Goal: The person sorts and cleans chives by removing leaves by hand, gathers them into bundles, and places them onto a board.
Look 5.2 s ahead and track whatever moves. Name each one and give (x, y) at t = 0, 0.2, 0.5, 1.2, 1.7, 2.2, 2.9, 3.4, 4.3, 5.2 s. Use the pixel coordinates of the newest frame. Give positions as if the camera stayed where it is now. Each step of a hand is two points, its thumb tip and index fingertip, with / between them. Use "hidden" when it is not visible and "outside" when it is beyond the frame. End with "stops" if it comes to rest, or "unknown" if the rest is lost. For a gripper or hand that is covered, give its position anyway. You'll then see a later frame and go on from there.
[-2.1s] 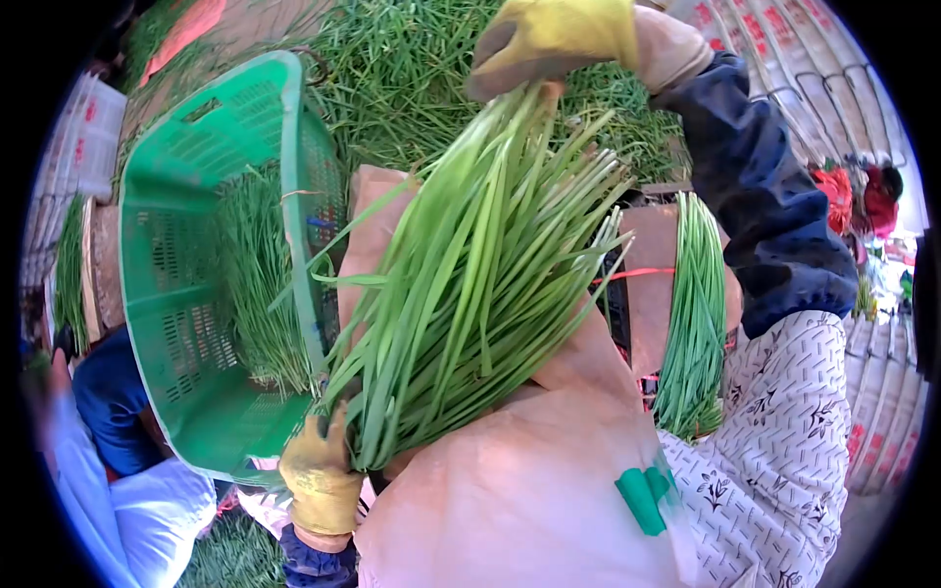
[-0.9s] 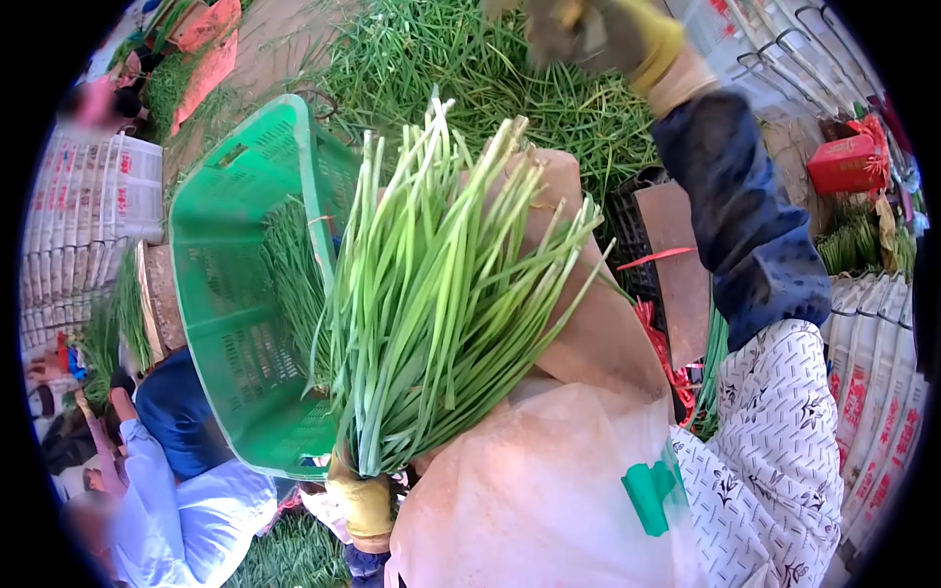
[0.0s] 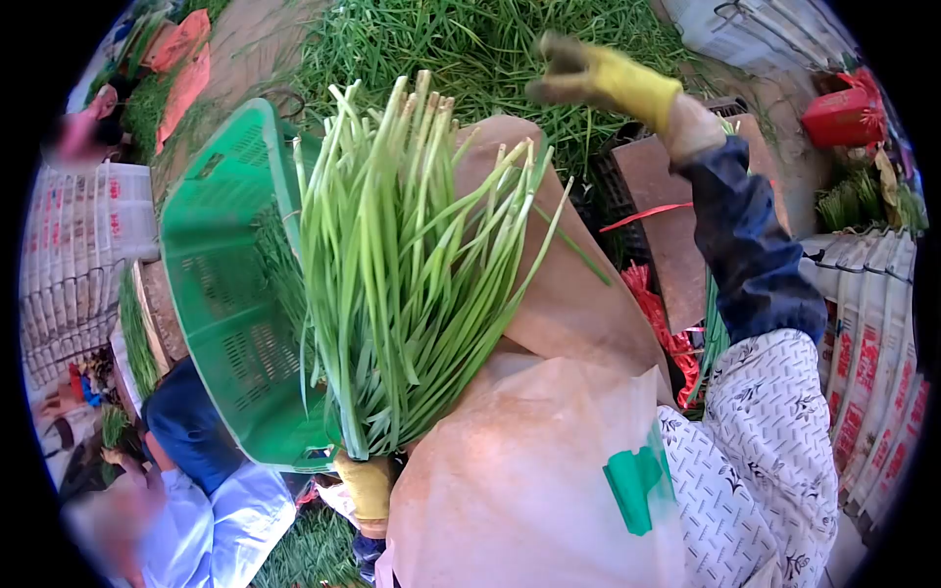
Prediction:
bunch of green chives: (404, 265) (405, 268) (402, 264) (416, 263) (401, 267) (401, 272) (405, 280) (427, 274) (406, 301) (426, 278)
left hand: (371, 444)/(348, 427) (373, 444)/(348, 430) (382, 441)/(356, 431) (394, 440)/(367, 437) (389, 439)/(365, 436) (393, 438)/(374, 435) (391, 433)/(364, 407) (402, 440)/(365, 407) (339, 426)/(310, 393) (366, 424)/(338, 395)
right hand: (547, 77)/(544, 63) (532, 167)/(527, 159) (510, 77)/(494, 78) (542, 173)/(535, 155) (540, 170)/(514, 150) (521, 156)/(494, 111) (506, 175)/(504, 173) (545, 1)/outside (420, 125)/(418, 114) (439, 189)/(444, 122)

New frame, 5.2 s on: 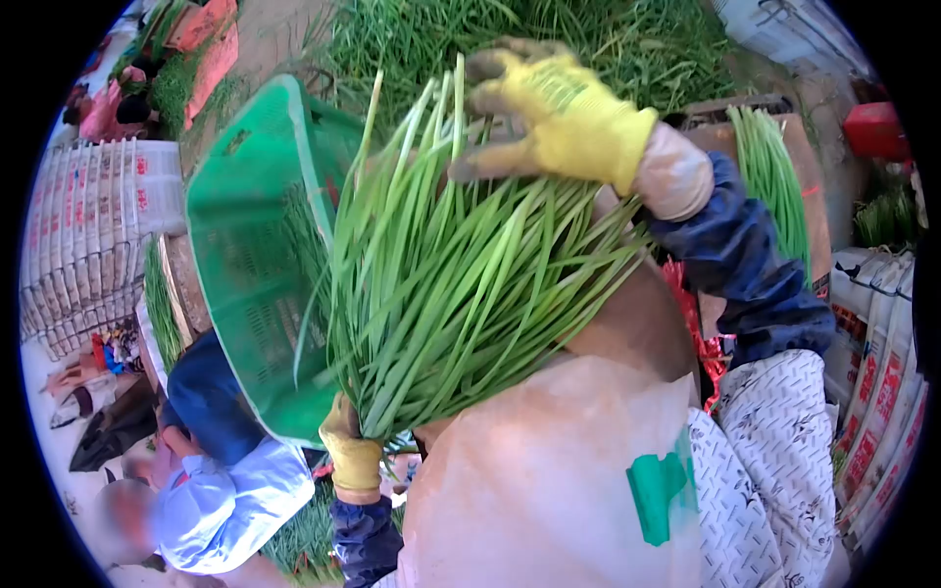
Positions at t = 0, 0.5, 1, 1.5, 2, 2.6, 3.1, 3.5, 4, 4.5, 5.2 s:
bunch of green chives: (456, 265) (446, 270) (433, 277) outside (482, 28) outside (383, 349) (381, 346) (387, 340) (358, 318) (368, 314)

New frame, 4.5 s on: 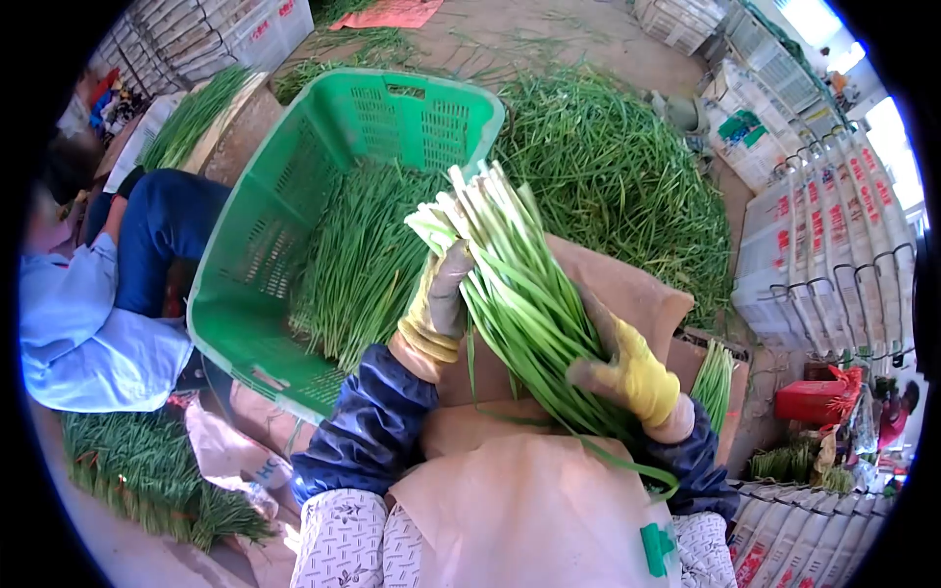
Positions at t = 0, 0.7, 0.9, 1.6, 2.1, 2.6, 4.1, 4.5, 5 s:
bunch of green chives: (526, 301) (532, 305) (524, 311) (547, 301) (572, 307) (582, 303) (550, 283) (552, 298) (557, 305)
left hand: (463, 237)/(494, 205) (434, 217)/(489, 196) (481, 219)/(505, 203) (468, 332)/(457, 325) (522, 417)/(507, 405) (561, 199)/(541, 174) (509, 216)/(546, 190) (474, 194)/(539, 188) (488, 192)/(533, 188)
right hand: (565, 378)/(566, 290) (565, 352)/(543, 314) (546, 345)/(549, 256) (574, 323)/(572, 283) (597, 324)/(590, 286) (604, 327)/(591, 289) (594, 338)/(589, 281) (610, 267)/(630, 209) (517, 233)/(534, 158)

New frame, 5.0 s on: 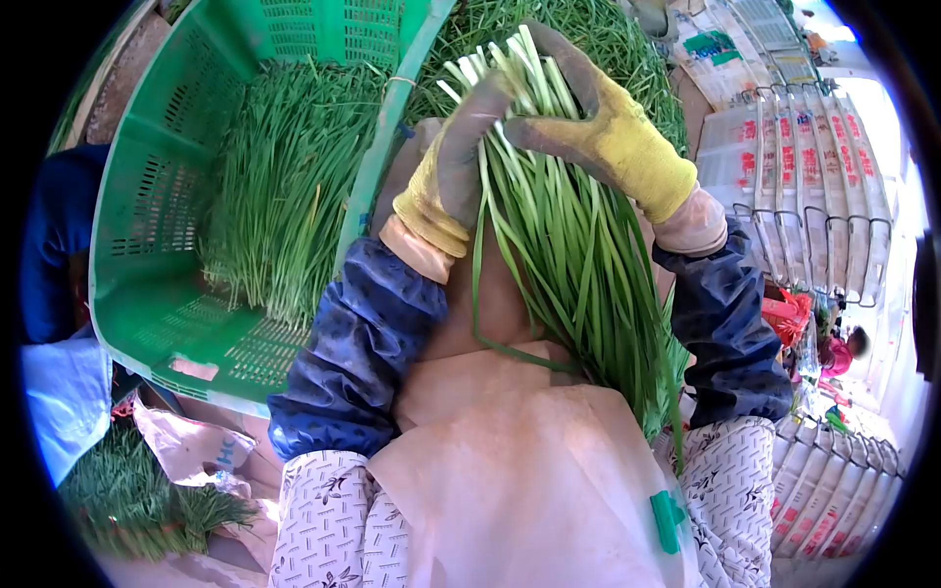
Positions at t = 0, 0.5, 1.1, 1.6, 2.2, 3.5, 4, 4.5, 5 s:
bunch of green chives: (566, 235) (577, 212) (555, 217) (532, 231) (507, 277) (802, 122) (597, 215) (586, 237) (593, 222)
left hand: (470, 74)/(530, 73) (537, 100)/(548, 76) (470, 78)/(486, 71) (519, 103)/(529, 93) (450, 130)/(468, 110) (776, 237)/(794, 217) (602, 389)/(621, 373) (580, 398)/(613, 384) (588, 390)/(623, 377)
right hand: (513, 133)/(533, 34) (497, 62)/(442, 46) (573, 156)/(562, 134) (534, 182)/(545, 148) (426, 119)/(431, 116) (790, 287)/(803, 264) (657, 270)/(645, 246) (653, 268)/(655, 225) (694, 248)/(699, 227)

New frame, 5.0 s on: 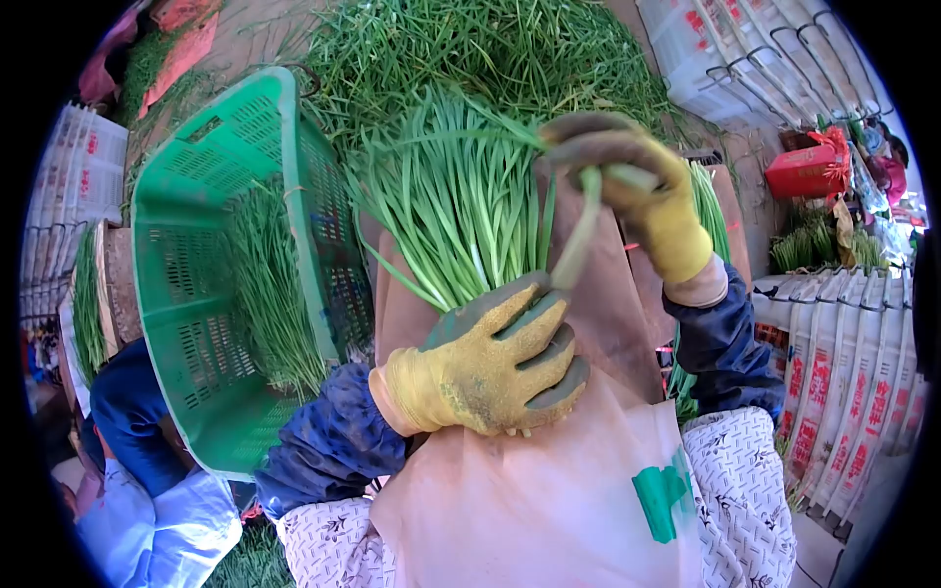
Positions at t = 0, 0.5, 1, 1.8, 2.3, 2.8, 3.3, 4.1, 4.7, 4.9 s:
bunch of green chives: (463, 228) (443, 204) (541, 177) (503, 177) (365, 69) (332, 5) outside (302, 18) (365, 66) (361, 60)
left hand: (540, 391)/(567, 369) (515, 311)/(488, 211) (546, 299)/(518, 198) (547, 215)/(545, 126) outside unknown
right hand: (592, 182)/(574, 159) (529, 243)/(505, 192) (503, 258)/(508, 213) (574, 149)/(551, 101) (596, 101)/(606, 31) (634, 170)/(661, 110) (414, 26)/outside (531, 46)/outside outside (435, 19)/outside

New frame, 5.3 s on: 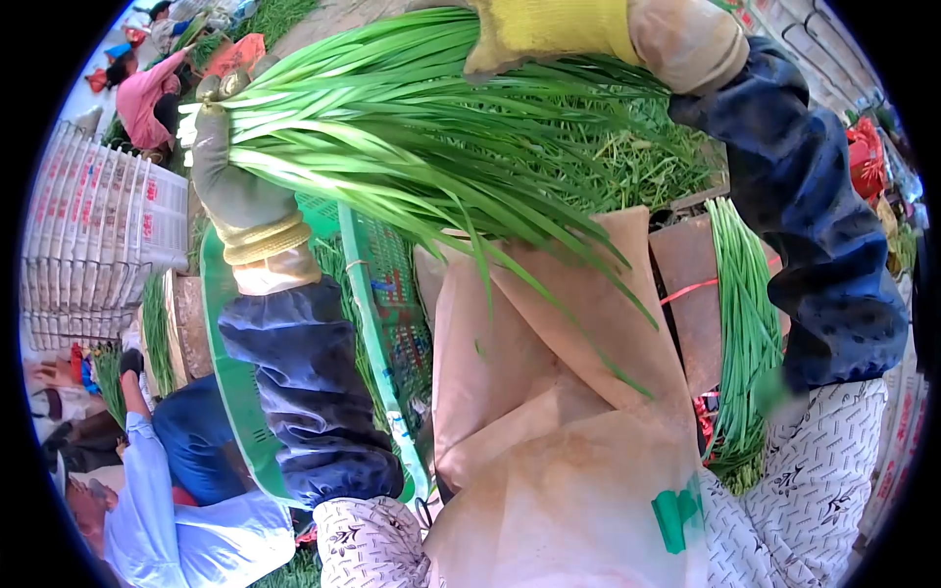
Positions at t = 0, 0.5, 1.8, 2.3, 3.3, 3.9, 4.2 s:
bunch of green chives: (404, 132) (521, 153) (781, 292) (761, 288) (759, 320) (752, 320) (747, 320)
left hand: (207, 114)/(215, 81) (676, 291)/(685, 269) (789, 245)/(788, 241) (795, 219)/(785, 189) (777, 254)/(770, 246) stops
right hand: (492, 72)/(451, 14) (730, 211)/(732, 134) (766, 325)/(811, 290) (757, 277)/(765, 247) (754, 396)/(759, 400) (733, 400)/(728, 405) (737, 369)/(739, 371)

